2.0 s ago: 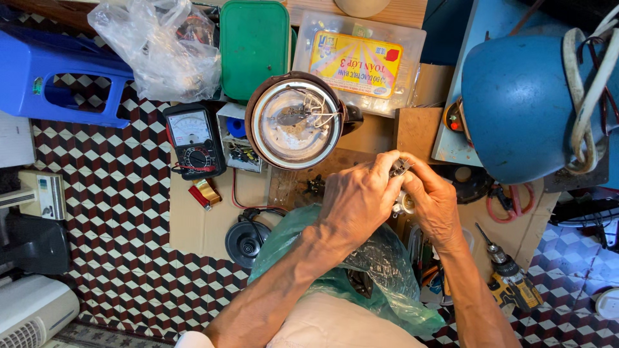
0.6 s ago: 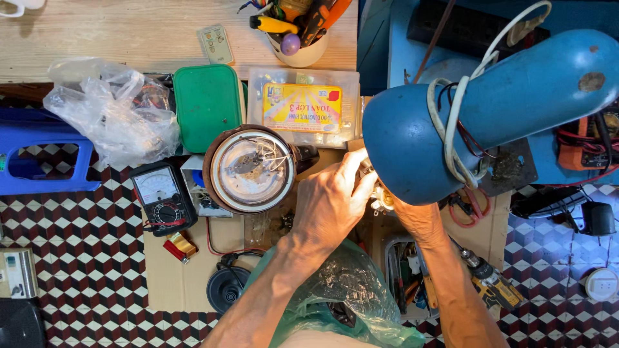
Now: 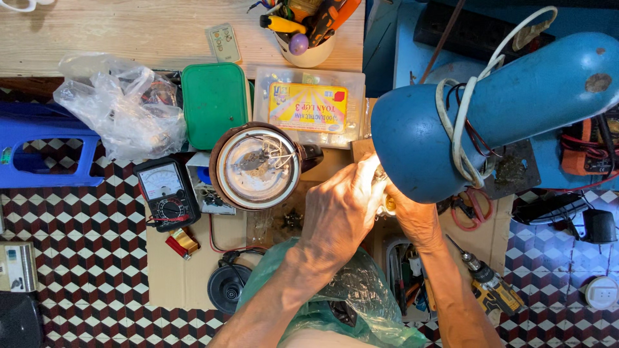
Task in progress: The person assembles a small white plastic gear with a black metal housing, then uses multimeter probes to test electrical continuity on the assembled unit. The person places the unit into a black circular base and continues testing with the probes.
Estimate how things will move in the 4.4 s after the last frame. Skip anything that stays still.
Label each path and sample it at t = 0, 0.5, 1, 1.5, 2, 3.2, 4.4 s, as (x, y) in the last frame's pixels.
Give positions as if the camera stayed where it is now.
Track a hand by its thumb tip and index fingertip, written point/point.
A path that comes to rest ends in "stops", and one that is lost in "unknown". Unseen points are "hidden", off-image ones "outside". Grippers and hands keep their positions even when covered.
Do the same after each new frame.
black round kettle connector: (380, 175) (378, 178) (365, 179) (361, 181) (361, 178) (358, 182) (172, 278)
white plastic gear-like connector: (387, 204) (383, 214) (379, 220) (376, 228) (376, 227) (369, 240) hidden
green plastic bag of parts: (348, 290) (348, 290) (348, 290) (348, 290) (348, 290) (348, 290) (319, 281)
left hand: (383, 185)/(378, 156) (376, 195)/(369, 168) (363, 193)/(358, 163) (343, 176)/(357, 163) (345, 174)/(359, 164) (344, 172)/(357, 172) (165, 292)/(168, 271)
right hand: (385, 186)/(385, 175) (379, 184)/(377, 160) (374, 195)/(381, 161) (370, 204)/(374, 173) (369, 203)/(376, 170) (365, 211)/(374, 179) (321, 261)/(326, 249)

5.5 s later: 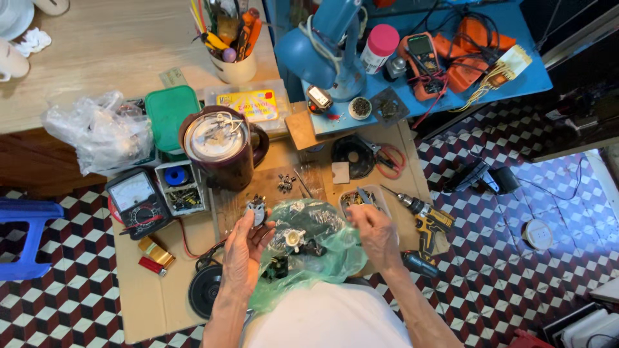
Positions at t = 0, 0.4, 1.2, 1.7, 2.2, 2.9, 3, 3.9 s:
black round kettle connector: (256, 212) (284, 213) (171, 262) hidden hidden hidden hidden hidden
green plastic bag of parts: (308, 246) (308, 246) (308, 246) (308, 246) (312, 235) (312, 244) (312, 244) (318, 241)
left hand: (248, 217)/(258, 213) (274, 212)/(282, 210) (164, 266)/(167, 259) (206, 247)/(207, 250) (234, 244)/(233, 235) (210, 279)/(200, 274) (209, 287)/(195, 282) (234, 235)/(243, 245)
right hand: (354, 215)/(352, 211) (420, 144)/(426, 131) (257, 216)/(256, 210) (240, 240)/(242, 230) (278, 258)/(287, 255) (249, 236)/(252, 235) (237, 234)/(242, 236) (282, 251)/(271, 235)

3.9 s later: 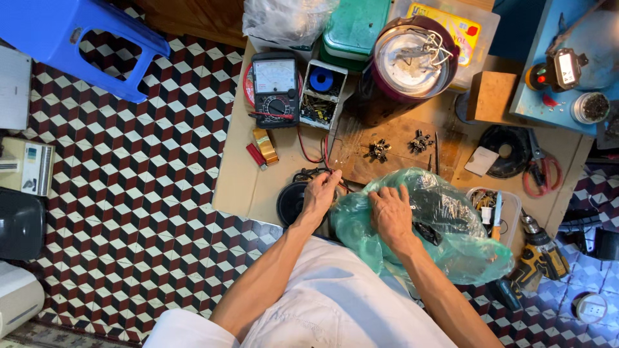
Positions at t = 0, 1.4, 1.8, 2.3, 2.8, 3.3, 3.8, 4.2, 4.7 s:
black round kettle connector: hidden (254, 147) (299, 242) (292, 209) (325, 193) (328, 158) (336, 147) (335, 147) (331, 156)
green plastic bag of parts: (421, 227) (396, 213) stops
red multimeter probe: hidden (275, 131) (327, 170) (297, 192) (352, 179) (379, 231) (378, 226) (383, 235) (384, 217)
black multimeter probe: hidden (256, 121) (265, 135) (274, 152) (375, 127) (377, 169) (370, 169) (368, 171) (378, 174)
left hand: (339, 172)/(338, 185) (234, 96)/(251, 113) (313, 205)/(322, 229) (291, 173)/(302, 181) (331, 170)/(335, 171) (312, 153)/(328, 150) (320, 143)/(333, 141) (343, 156)/(336, 138) (328, 162)/(330, 139)
right hand: (375, 213)/(371, 192) (302, 198)/(309, 198) (376, 125)/(348, 141) (344, 190)/(332, 197) (366, 131)/(354, 129) (382, 183)/(365, 183) (373, 190)/(362, 180) (370, 191)/(362, 176) (380, 191)/(373, 174)

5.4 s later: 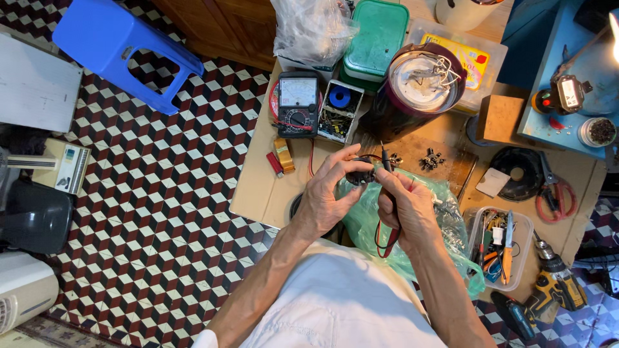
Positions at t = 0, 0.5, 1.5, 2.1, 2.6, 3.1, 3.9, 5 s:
black round kettle connector: (360, 175) (365, 173) (347, 157) (351, 157) (353, 159) (359, 160) (339, 165) (337, 180)
red multimeter probe: (393, 237) (395, 235) (400, 244) (402, 216) hidden hidden (380, 229) (366, 216)
black multimeter probe: (388, 169) (392, 169) (390, 194) (381, 196) (377, 198) (368, 194) (348, 207) (342, 226)
left hand: (363, 191)/(366, 166) (342, 164)/(349, 154) (334, 154)/(345, 156) (344, 157)/(348, 154) (342, 153)/(350, 156) (349, 159)/(357, 158) (338, 171)/(340, 164) (334, 188)/(335, 180)
right hand: (385, 170)/(386, 187) (385, 176)/(387, 187) (392, 201)/(380, 192) (382, 201)/(372, 194) (377, 200)/(368, 192) (367, 194)/(358, 188) (372, 203)/(361, 202) (358, 193)/(352, 187)

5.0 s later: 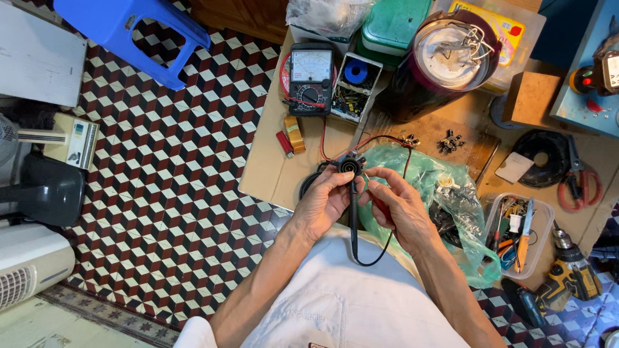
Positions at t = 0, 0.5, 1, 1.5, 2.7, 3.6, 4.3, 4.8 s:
black round kettle connector: (350, 167) (347, 171) (349, 170) (401, 163) (553, 99) (580, 96) (552, 105) (549, 104)
red multimeter probe: (380, 206) (376, 204) (378, 205) (419, 212) (557, 145) (607, 122) (604, 125) (573, 145)
black multimeter probe: (354, 215) (352, 219) (352, 217) (390, 211) (530, 153) hidden hidden hidden
left hand: (347, 175)/(349, 167) (346, 178)/(345, 170) (347, 178)/(347, 169) (398, 171)/(400, 155) (565, 103)/(564, 83) (568, 103)/(590, 78) (552, 114)/(556, 89) (555, 112)/(553, 90)
right hand: (373, 182)/(366, 174) (371, 183)/(364, 177) (372, 184)/(365, 178) (422, 187)/(415, 175) (556, 132)/(533, 126) (595, 104)/(582, 108) (586, 108)/(580, 111) (579, 118)/(568, 120)

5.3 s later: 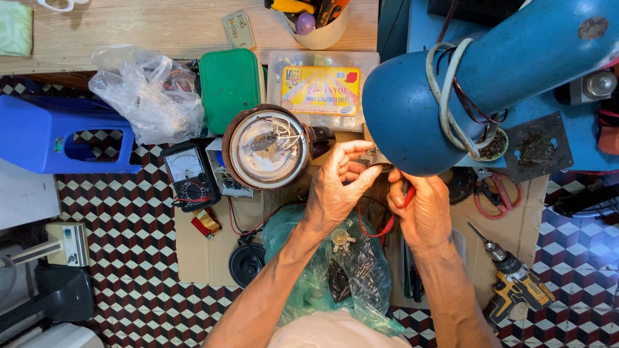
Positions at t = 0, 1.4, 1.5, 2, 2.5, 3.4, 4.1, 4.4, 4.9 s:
black round kettle connector: (379, 159) (368, 159) (368, 159) (373, 160) (382, 166) (381, 173) (377, 174) (381, 175) (387, 170)
left hand: (378, 172)/(368, 145) (347, 154)/(361, 154) (346, 156)/(359, 155) (354, 158)/(364, 151) (361, 169)/(367, 153) (361, 174)/(367, 158) (369, 181)/(367, 159) (374, 186)/(370, 161) (385, 190)/(376, 154)
right hand: (408, 164)/(400, 166) (400, 167)/(393, 169) (397, 169)/(392, 169) (392, 170)/(386, 168) (394, 175)/(381, 170) (393, 178)/(387, 179) (393, 180)/(388, 180) (394, 179)/(389, 179) (392, 182)/(379, 183)

